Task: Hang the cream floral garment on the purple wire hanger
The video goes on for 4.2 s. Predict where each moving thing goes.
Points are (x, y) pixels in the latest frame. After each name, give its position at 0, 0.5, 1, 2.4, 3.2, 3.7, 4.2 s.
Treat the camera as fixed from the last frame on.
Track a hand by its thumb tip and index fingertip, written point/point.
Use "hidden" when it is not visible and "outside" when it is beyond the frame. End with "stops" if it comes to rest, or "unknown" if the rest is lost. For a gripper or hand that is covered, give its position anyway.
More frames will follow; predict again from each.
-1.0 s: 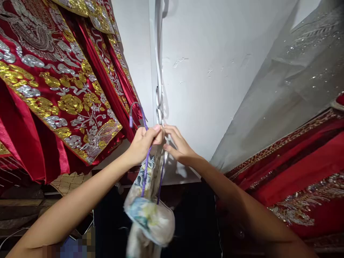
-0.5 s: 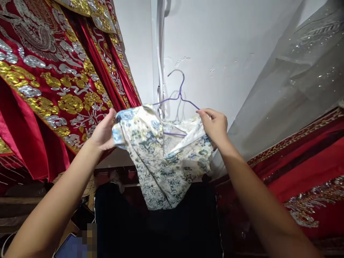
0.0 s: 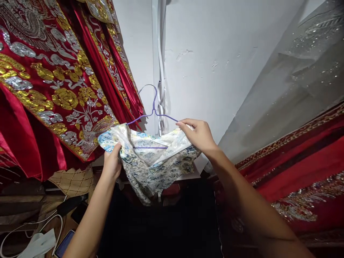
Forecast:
cream floral garment: (153, 163) (152, 157) (155, 157) (168, 151) (160, 154) (161, 153) (159, 147)
purple wire hanger: (154, 122) (163, 105) (166, 113) stops
left hand: (121, 141)/(119, 135) (121, 128)/(117, 123) (144, 161)/(139, 152) (163, 158)/(165, 152) (163, 126)/(164, 127) (164, 129)/(165, 130) (106, 132)/(111, 131)
right hand: (181, 123)/(177, 125) (191, 109)/(188, 111) unknown

